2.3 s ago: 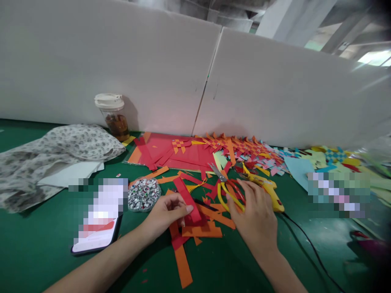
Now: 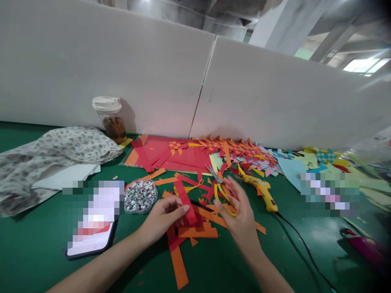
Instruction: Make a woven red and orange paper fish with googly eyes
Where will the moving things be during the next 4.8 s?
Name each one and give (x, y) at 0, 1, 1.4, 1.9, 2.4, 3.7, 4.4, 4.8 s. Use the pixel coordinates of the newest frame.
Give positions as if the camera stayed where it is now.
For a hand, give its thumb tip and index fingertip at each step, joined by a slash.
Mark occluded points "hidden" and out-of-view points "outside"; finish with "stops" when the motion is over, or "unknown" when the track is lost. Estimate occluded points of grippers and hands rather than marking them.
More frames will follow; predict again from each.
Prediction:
red paper strip: (185, 202) (185, 204) (203, 188) (220, 176) stops
red paper strip: hidden hidden (184, 221) (183, 220) (183, 221) (190, 188) (196, 199) (197, 195)
red paper strip: (177, 242) (177, 242) (177, 242) (177, 242) (180, 237) (199, 198) (205, 210) (206, 204)
orange paper strip: (198, 233) (198, 233) (198, 233) (198, 233) (191, 229) (189, 213) (193, 222) (194, 218)
left hand: (190, 207)/(184, 215) (185, 200)/(182, 207) (185, 197)/(181, 205) (171, 230)/(167, 222) (172, 233)/(168, 229) (190, 209)/(186, 184) (191, 220)/(190, 200) (191, 216)/(189, 201)
right hand: (218, 199)/(226, 180) (195, 216)/(198, 226) (208, 203)/(209, 211) (197, 217)/(200, 216) (207, 225)/(200, 232) (197, 217)/(197, 208) (238, 196)/(238, 192) (193, 223)/(191, 215)

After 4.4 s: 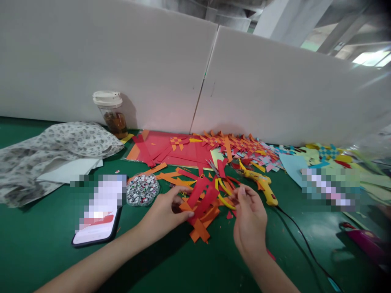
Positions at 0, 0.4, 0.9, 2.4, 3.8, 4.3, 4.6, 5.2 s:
red paper strip: (197, 192) (198, 188) (180, 186) (186, 203) (184, 191) (183, 190) stops
red paper strip: (206, 202) (207, 196) (188, 197) (196, 213) (190, 194) (189, 191) (189, 189) (188, 188)
orange paper strip: (194, 213) (195, 209) (197, 210) (204, 225) (202, 210) (201, 207) stops
left hand: (193, 212)/(191, 193) (193, 208)/(190, 194) (192, 203)/(189, 190) (193, 231)/(195, 201) (189, 207)/(183, 189) (189, 205)/(183, 189) stops
right hand: (239, 189)/(239, 186) (194, 215)/(192, 207) (198, 210)/(200, 211) (197, 218)/(202, 191) (223, 186)/(224, 176) (213, 189)/(215, 176) (211, 189)/(214, 176) (205, 187)/(212, 171)

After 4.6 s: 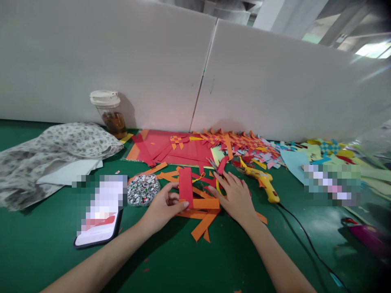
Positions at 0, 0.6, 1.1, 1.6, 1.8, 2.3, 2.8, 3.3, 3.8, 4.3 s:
red paper strip: (221, 167) (219, 166) (214, 165) (214, 166) (219, 166) (229, 178) (228, 179) (231, 178) (223, 181) (220, 183)
red paper strip: (183, 187) (183, 187) (182, 187) (183, 187) (182, 187) (177, 182) stops
red paper strip: (189, 189) (189, 188) (189, 187) (189, 187) (189, 188) (183, 184) stops
orange paper strip: (202, 203) (202, 204) (202, 204) (202, 205) (202, 205) (197, 195) (197, 194) (197, 194) (197, 194) (197, 197)
right hand: (212, 188)/(215, 174) (206, 185)/(213, 169) (207, 183)/(211, 171) (208, 183)/(211, 172) (211, 182)/(217, 168) (231, 180)/(241, 173) (232, 181)/(225, 182) (230, 181)/(233, 176) (223, 189)/(225, 189) (221, 197)/(221, 195)

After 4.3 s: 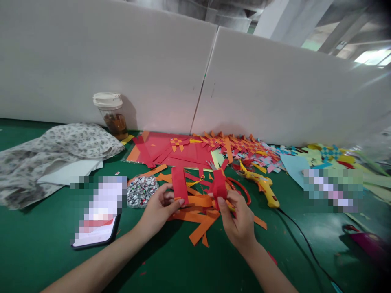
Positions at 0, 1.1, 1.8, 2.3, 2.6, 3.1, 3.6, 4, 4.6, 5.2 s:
red paper strip: (219, 186) (213, 201) (205, 199) (202, 203) (208, 190) (219, 200) (207, 197) (203, 204) (201, 202) (225, 187)
red paper strip: (177, 186) (175, 184) (175, 183) (175, 185) (175, 185) (175, 185) (175, 185) (184, 191) (187, 195) (174, 183)
red paper strip: (183, 186) (181, 184) (181, 184) (181, 185) (181, 185) (181, 186) (181, 186) (190, 194) (193, 198) (181, 184)
orange paper strip: (196, 200) (195, 197) (193, 197) (192, 198) (194, 196) (195, 197) (194, 197) (196, 209) (197, 217) (197, 195)
left hand: (185, 200)/(178, 191) (185, 198)/(177, 190) (185, 197)/(177, 190) (185, 198)/(177, 191) (185, 198)/(176, 193) (185, 198)/(177, 191) (185, 198)/(176, 192) (189, 208)/(186, 200) (191, 213)/(186, 203) (183, 197)/(177, 191)
right hand: (220, 200)/(220, 198) (214, 209)/(212, 208) (208, 218)/(207, 218) (207, 214)/(205, 213) (212, 202)/(211, 201) (221, 205)/(217, 199) (208, 202)/(210, 200) (204, 204)/(209, 185) (202, 202)/(206, 192) (225, 186)/(228, 181)

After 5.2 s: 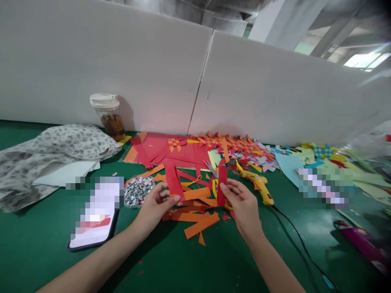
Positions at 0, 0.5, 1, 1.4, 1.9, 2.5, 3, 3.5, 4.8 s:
red paper strip: (222, 186) (218, 190) (216, 192) (215, 193) (210, 191) (204, 195) (205, 194) (201, 199) (199, 199)
red paper strip: (172, 183) (174, 184) (174, 185) (175, 185) (179, 188) (183, 192) stops
red paper strip: (178, 184) (180, 186) (181, 186) (181, 186) (185, 190) (189, 194) stops
orange paper strip: (194, 195) (195, 198) (196, 199) (196, 200) (200, 207) (201, 213) (201, 213) (199, 216) (195, 217)
left hand: (180, 196)/(174, 190) (183, 200)/(176, 194) (183, 200)/(176, 195) (182, 201)/(176, 195) (186, 206)/(180, 199) (187, 209)/(183, 202) (188, 211)/(182, 202) (189, 214)/(184, 204) (190, 215)/(186, 203)
right hand: (221, 185)/(224, 180) (221, 188)/(219, 185) (219, 189)/(217, 187) (217, 190)/(216, 188) (212, 191)/(210, 191) (206, 196)/(206, 197) (205, 197)/(207, 196) (203, 200)/(206, 199) (196, 207)/(202, 197)

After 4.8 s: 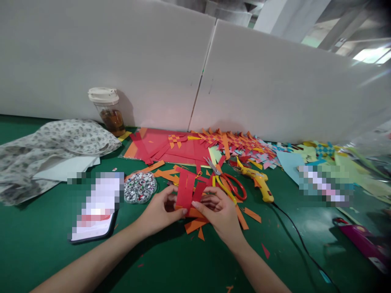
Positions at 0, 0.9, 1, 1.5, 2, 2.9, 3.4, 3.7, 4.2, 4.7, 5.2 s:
red paper strip: (199, 195) (198, 200) (199, 201) (199, 202) stops
red paper strip: (183, 189) (182, 196) (184, 197) (185, 197) stops
red paper strip: (189, 191) (190, 198) (191, 198) (192, 199) stops
orange paper strip: (195, 212) (197, 220) (197, 221) stops
left hand: (190, 211)/(186, 198) (191, 217)/(189, 200) (190, 218)/(189, 202) (190, 217)/(189, 202) (188, 218)/(188, 206) stops
right hand: (195, 203)/(202, 193) (200, 195)/(201, 195) (201, 195)/(203, 196) (202, 194)/(203, 197) (204, 194)/(205, 192) (209, 193)/(214, 190) (213, 194)/(221, 192) (220, 187)/(223, 186) (209, 193)/(218, 185) (211, 194)/(220, 186) (219, 188)/(228, 187)

